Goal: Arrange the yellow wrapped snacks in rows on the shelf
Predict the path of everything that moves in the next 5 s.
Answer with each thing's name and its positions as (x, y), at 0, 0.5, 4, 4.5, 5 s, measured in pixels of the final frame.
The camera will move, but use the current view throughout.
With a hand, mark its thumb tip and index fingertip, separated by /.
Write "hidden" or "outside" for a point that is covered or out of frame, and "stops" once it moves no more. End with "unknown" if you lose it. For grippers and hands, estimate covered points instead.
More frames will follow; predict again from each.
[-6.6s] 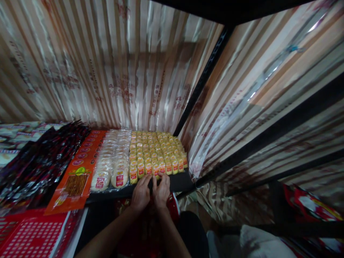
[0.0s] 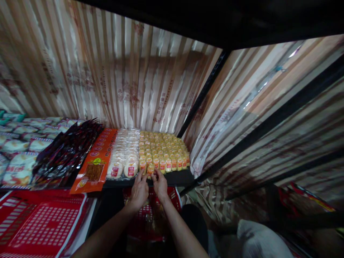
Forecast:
yellow wrapped snack with red label: hidden hidden hidden (149, 208) (145, 199)
right hand: (153, 174)/(153, 169) (154, 175)/(153, 171) (144, 211)/(144, 211) (149, 200)/(150, 203) (149, 197)/(148, 195)

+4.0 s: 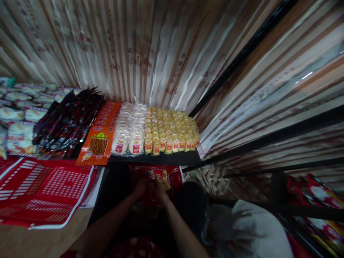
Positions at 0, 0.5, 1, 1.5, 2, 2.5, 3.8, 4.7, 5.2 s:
yellow wrapped snack with red label: hidden (153, 182) (151, 176) (156, 168) (166, 153) (166, 149) (165, 147) (165, 148) hidden
right hand: (149, 183)/(149, 183) (155, 176)/(155, 179) (154, 174)/(153, 172) (155, 175)/(155, 170) (166, 157)/(168, 153) (168, 154)/(168, 152) (165, 152)/(165, 152) (165, 153)/(165, 152) (164, 146)/(168, 138)

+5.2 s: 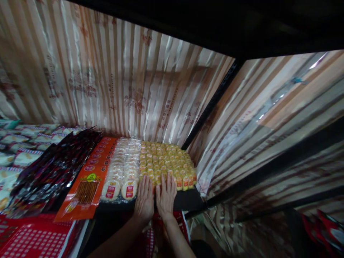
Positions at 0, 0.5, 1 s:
left hand: (148, 193)/(151, 181) (151, 194)/(152, 182) (151, 183)/(154, 173)
right hand: (158, 187)/(162, 176) (157, 185)/(164, 175) (152, 191)/(159, 180)

